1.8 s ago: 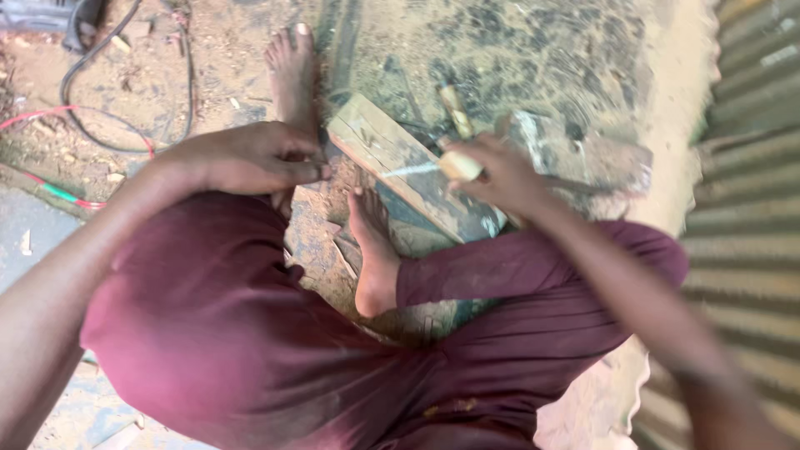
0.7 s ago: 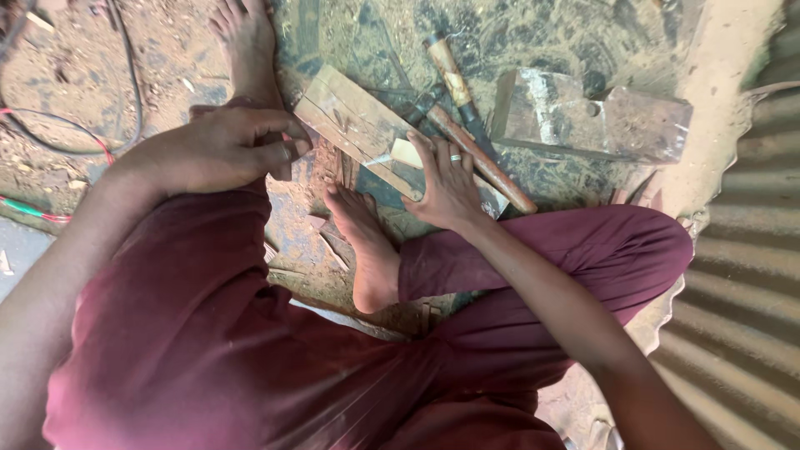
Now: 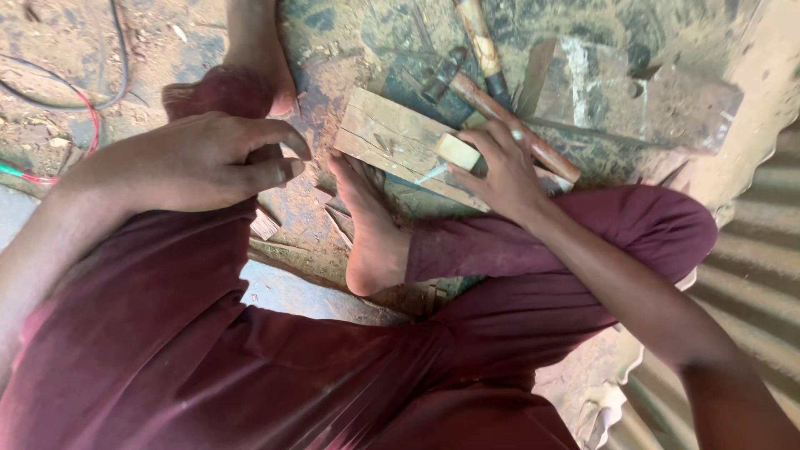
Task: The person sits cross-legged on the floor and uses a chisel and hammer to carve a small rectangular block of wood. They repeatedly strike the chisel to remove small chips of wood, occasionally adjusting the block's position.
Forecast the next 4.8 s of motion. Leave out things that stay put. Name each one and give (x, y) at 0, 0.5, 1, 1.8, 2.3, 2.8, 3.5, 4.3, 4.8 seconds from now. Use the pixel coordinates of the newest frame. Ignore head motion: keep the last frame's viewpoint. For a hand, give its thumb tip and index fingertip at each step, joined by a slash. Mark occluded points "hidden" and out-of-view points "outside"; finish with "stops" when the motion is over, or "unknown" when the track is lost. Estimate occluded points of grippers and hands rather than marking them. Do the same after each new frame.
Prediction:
small pale wood block: (456, 151) (441, 161) (426, 161) (428, 173) stops
ball-peen hammer with wooden handle: (502, 120) (502, 120) (502, 120) (499, 129) (606, 106) (582, 123) (575, 111) (580, 116) (565, 162)
wood-handled chisel with metal ring: (485, 53) (485, 53) (485, 53) (485, 53) (485, 53) (485, 53) (485, 53) (455, 60) (426, 1)
left hand: (300, 171)/(308, 157) (332, 183)/(339, 171) (369, 165)/(375, 161) (70, 43)/(118, 74) (184, 306)/(225, 312) (477, 161)/(454, 111) (468, 134)/(434, 108) (425, 24)/(427, 34) outside/(320, 22)
right hand: (451, 174)/(462, 135) (433, 193)/(432, 147) (422, 190)/(423, 133) (477, 127)/(478, 106) (587, 107)/(600, 85) (552, 116)/(568, 94) (552, 110)/(568, 74) (539, 151)/(539, 107) (508, 161)/(512, 134)

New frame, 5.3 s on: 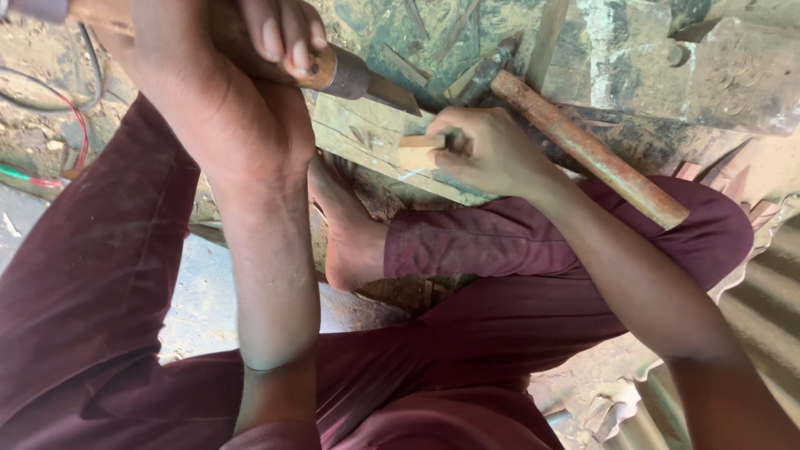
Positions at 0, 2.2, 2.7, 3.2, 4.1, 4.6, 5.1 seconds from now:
small pale wood block: (420, 153) (414, 159) (423, 153) (413, 159) (417, 160) (412, 164) (392, 166)
wood-handled chisel with metal ring: (256, 53) hidden hidden hidden hidden hidden (400, 103)
right hand: (434, 156)/(430, 138) (445, 138)/(437, 108) (450, 117)/(441, 114) (452, 116)/(445, 114) (457, 110)/(455, 96) (461, 104)/(456, 92) (514, 79)/(536, 51)

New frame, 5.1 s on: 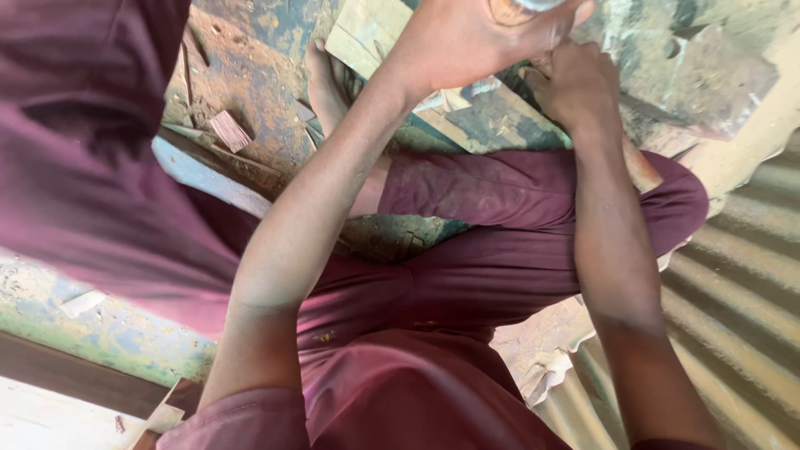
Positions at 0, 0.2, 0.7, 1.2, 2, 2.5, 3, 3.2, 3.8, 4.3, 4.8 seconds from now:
ball-peen hammer with wooden handle: (600, 125) (620, 87) (736, 87) outside (628, 195) (558, 211) (558, 211) (558, 211) (558, 211) (551, 199) outside
wood-handled chisel with metal ring: (519, 13) outside (548, 8) (555, 48) outside outside outside outside outside (547, 42) (554, 44)
left hand: (578, 17)/outside (569, 40)/(570, 19) (569, 69)/(589, 15) (567, 99)/(589, 48) outside outside outside (588, 9)/(576, 6) (585, 27)/(574, 9) (580, 85)/(595, 49) (578, 92)/(597, 41)
right hand: (525, 77)/(549, 58) (553, 28)/(573, 11) (742, 127)/(760, 137) (732, 136)/(782, 99) (594, 168)/(612, 137) (482, 169)/(480, 99) (459, 126)/(465, 46) (485, 88)/(487, 71) (488, 72)/(489, 56) (514, 144)/(537, 137) (744, 171)/(773, 140)

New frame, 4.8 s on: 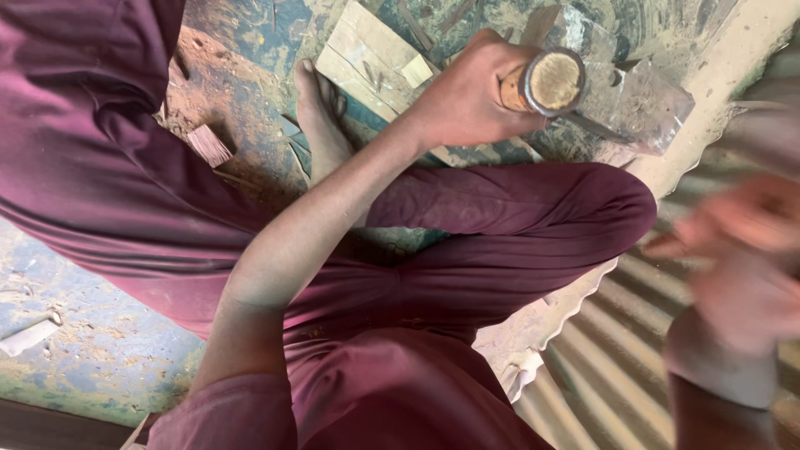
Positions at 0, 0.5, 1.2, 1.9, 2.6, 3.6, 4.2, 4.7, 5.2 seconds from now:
ball-peen hammer with wooden handle: (744, 212) (723, 176) (677, 164) (551, 247) (555, 249) (537, 242) (538, 244) (544, 237) (544, 237)
wood-handled chisel with metal ring: (528, 87) (529, 96) (518, 107) (424, 10) (505, 86) (528, 94) (504, 53) (391, 27) outside
small square wood piece: (416, 71) (416, 71) (416, 71) (416, 71) (416, 71) (416, 71) (416, 71) (416, 71) (513, 76)
small square wood piece: hidden hidden hidden hidden hidden hidden (454, 145) (463, 135) (495, 75)
left hand: (549, 125)/(562, 86) (549, 134)/(564, 96) (529, 150)/(539, 127) (492, 14)/(448, 31) (551, 116)/(531, 115) (552, 138)/(555, 118) (528, 84)/(531, 63) (475, 24)/(433, 49) outside/(388, 6)
right hand: (685, 185)/(703, 160) (637, 184)/(649, 170) (616, 172)/(623, 166) (511, 204)/(520, 177) (495, 167)/(514, 136) (498, 205)/(527, 202) (492, 194)/(517, 180) (451, 160)/(454, 97) (477, 110)/(481, 78)

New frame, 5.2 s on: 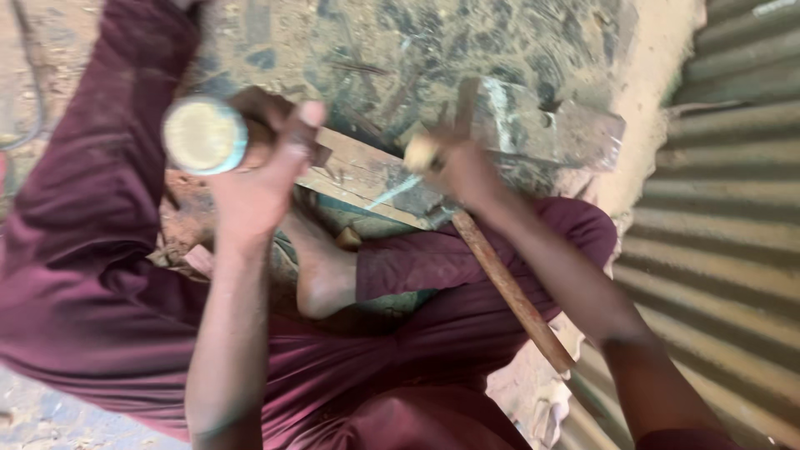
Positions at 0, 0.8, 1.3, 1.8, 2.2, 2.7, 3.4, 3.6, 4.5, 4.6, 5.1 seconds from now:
small pale wood block: (349, 236) (372, 202) (386, 179) (387, 189) (391, 181) (386, 188) (375, 193) (377, 204) hidden hidden hidden
wood-handled chisel with metal ring: (244, 143) (193, 137) (162, 153) (277, 148) (273, 149) (279, 150) (283, 154) (287, 156) (373, 163) (432, 156) (477, 151)
small square wood piece: (419, 157) (490, 117) stops
small square wood piece: (421, 149) (490, 114) stops
left hand: (312, 118)/(293, 143) (269, 96)/(251, 143) (244, 106)/(233, 143) (339, 128)/(293, 173) (338, 126)/(311, 156) (344, 127)/(312, 164) (352, 135)/(323, 165) (356, 138)/(325, 168) (415, 188)/(408, 161) (451, 197)/(458, 162) (492, 190)/(491, 166)
right hand: (422, 175)/(418, 148) (359, 242)/(346, 233) (389, 201)/(384, 173) (392, 196)/(377, 172) (395, 205)/(378, 167) (386, 210)/(374, 177) (375, 214)/(370, 185) (383, 223)/(370, 189) (397, 212)/(384, 180) (412, 207)/(403, 179) (434, 166)/(438, 153)

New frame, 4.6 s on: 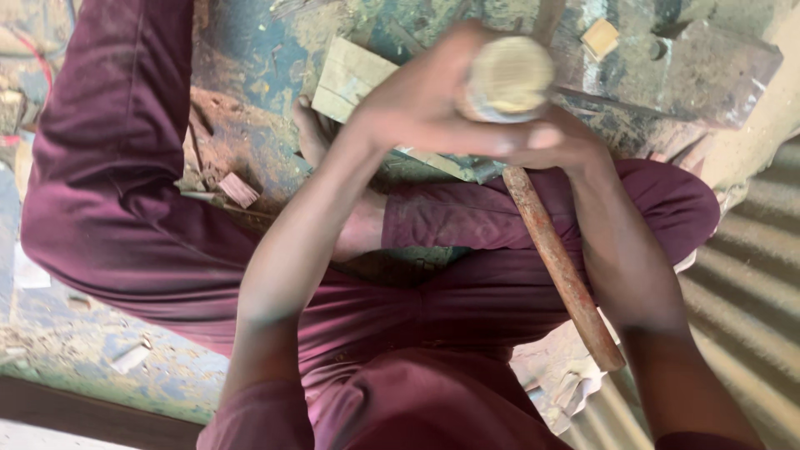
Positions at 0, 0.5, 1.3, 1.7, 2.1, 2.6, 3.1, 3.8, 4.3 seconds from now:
ball-peen hammer with wooden handle: (554, 254) (554, 254) (554, 254) (554, 254) (506, 250) (532, 261) (740, 270) (631, 191) (745, 297)
wood-handled chisel with metal ring: (498, 87) (561, 83) (539, 91) (533, 90) (540, 104) (531, 110) (527, 109) (521, 114) (516, 115)
left hand: (515, 146)/(531, 97) (573, 139)/(576, 106) (560, 146)/(566, 118) (550, 153)/(557, 85) (550, 161)/(553, 113) (546, 168)/(560, 140) (539, 164)/(552, 128) (523, 171)/(550, 142) (525, 168)/(541, 135)
right hand: (465, 148)/(457, 113) (498, 96)/(505, 80) (496, 100)/(508, 81) (494, 107)/(515, 84) (496, 192)/(521, 175) (506, 210)/(523, 189) (660, 257)/(725, 197) (641, 219)/(674, 178) (635, 311)/(637, 251)

